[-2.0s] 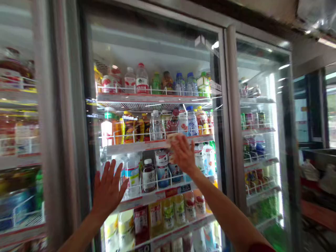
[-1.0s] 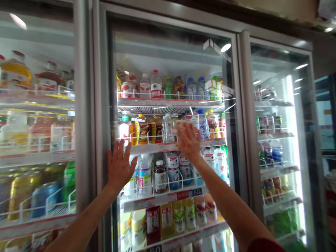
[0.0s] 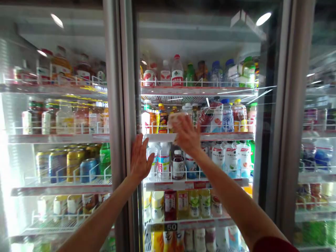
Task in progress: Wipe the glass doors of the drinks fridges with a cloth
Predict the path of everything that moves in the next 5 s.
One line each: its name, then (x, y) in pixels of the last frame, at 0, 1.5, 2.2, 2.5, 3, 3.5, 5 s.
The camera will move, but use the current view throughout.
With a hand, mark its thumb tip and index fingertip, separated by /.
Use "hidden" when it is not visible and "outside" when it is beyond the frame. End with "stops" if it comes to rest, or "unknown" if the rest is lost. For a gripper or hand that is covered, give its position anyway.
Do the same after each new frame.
small beige wiping cloth: (177, 122) (248, 152) (200, 173) (235, 171) (208, 159) (180, 162) hidden
left hand: (153, 153)/(147, 138) (168, 175)/(167, 162) (169, 182)/(166, 169) (170, 187)/(170, 175) (163, 177)/(161, 164) (157, 171)/(152, 157) (157, 167)/(154, 153)
right hand: (178, 134)/(174, 122) (231, 157)/(238, 146) (202, 184)/(197, 174) (226, 179)/(233, 168) (206, 170)/(206, 158) (186, 171)/(180, 162) unknown

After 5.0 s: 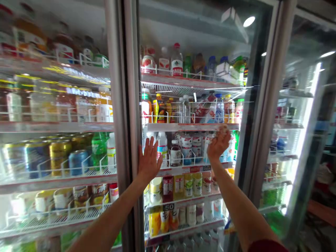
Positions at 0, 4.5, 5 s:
small beige wiping cloth: hidden (27, 172) (16, 129)
left hand: (162, 154)/(159, 141) (14, 189)/(40, 167) (15, 140)/(14, 128)

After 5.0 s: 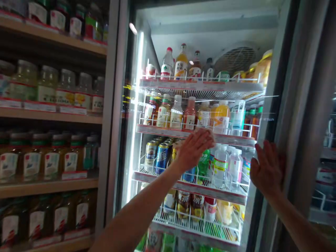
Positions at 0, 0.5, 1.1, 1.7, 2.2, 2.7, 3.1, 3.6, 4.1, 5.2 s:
small beige wiping cloth: (202, 136) (194, 117) (190, 109) (187, 102) (193, 122) (181, 124) (180, 130) (199, 135) (188, 114) (254, 130)
left hand: (196, 145)/(206, 135) (193, 126)/(203, 118) unknown
right hand: (249, 158)/(256, 144) (253, 159)/(260, 146) (248, 142)/(260, 127) (251, 144)/(259, 128) (251, 144)/(257, 129) (251, 144)/(258, 130) (251, 144)/(257, 129) (251, 144)/(257, 130) (197, 132)/(194, 117) (227, 139)/(234, 127)

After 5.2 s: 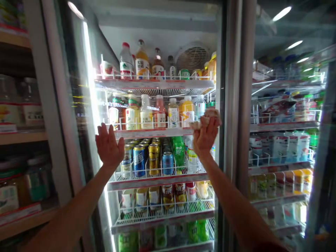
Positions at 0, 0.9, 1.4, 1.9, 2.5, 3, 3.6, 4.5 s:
small beige wiping cloth: (209, 120) (203, 137) (199, 147) (198, 152) (113, 170) (120, 173) (175, 169) (171, 176)
left hand: (124, 138)/(111, 126) (107, 165)/(99, 151) (108, 165)/(99, 151) (106, 177)/(97, 164) (97, 187)/(92, 173) (98, 195)/(88, 183) unknown

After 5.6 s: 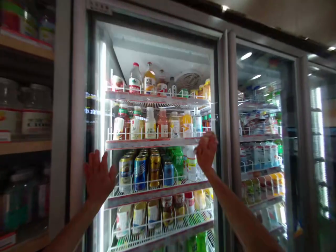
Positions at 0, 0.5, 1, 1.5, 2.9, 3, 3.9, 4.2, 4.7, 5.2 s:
small beige wiping cloth: (208, 140) (205, 112) (176, 99) (122, 101) (124, 141) (143, 127) (190, 122) (182, 128) (197, 132) (177, 141)
left hand: (115, 165)/(105, 152) (112, 134)/(98, 122) (111, 136)/(98, 122) (105, 138)/(94, 124) (113, 144)/(107, 131) (118, 144)/(113, 131) (140, 140)/(129, 127) (179, 139)/(178, 126) (191, 141)/(197, 132) (176, 151)/(180, 141)
right hand: (192, 149)/(193, 140) (191, 120)/(199, 110) (171, 111)/(174, 99) (132, 115)/(126, 102) (134, 149)/(124, 140) (151, 142)/(144, 133) (186, 135)/(183, 125) (183, 143)/(179, 132) (213, 138)/(214, 128) (208, 142)/(209, 132)

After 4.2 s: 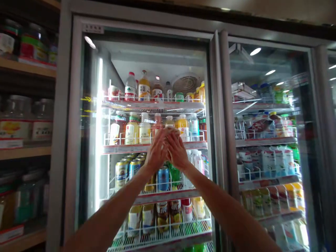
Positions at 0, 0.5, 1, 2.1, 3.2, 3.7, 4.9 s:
small beige wiping cloth: (169, 134) (186, 138) (165, 147) (85, 160) (162, 168) (179, 174) (107, 184)
left hand: (164, 146)/(163, 132) (180, 147)/(187, 138) (164, 158)/(168, 147) (109, 165)/(94, 156) (158, 180)/(161, 169) (174, 184)/(181, 175) (119, 196)/(114, 185)
right hand: (171, 149)/(167, 138) (205, 145)/(206, 134) (199, 148)/(200, 137) (185, 156)/(187, 144) (188, 158)/(188, 147) (202, 167)/(203, 155) (170, 186)/(169, 173)

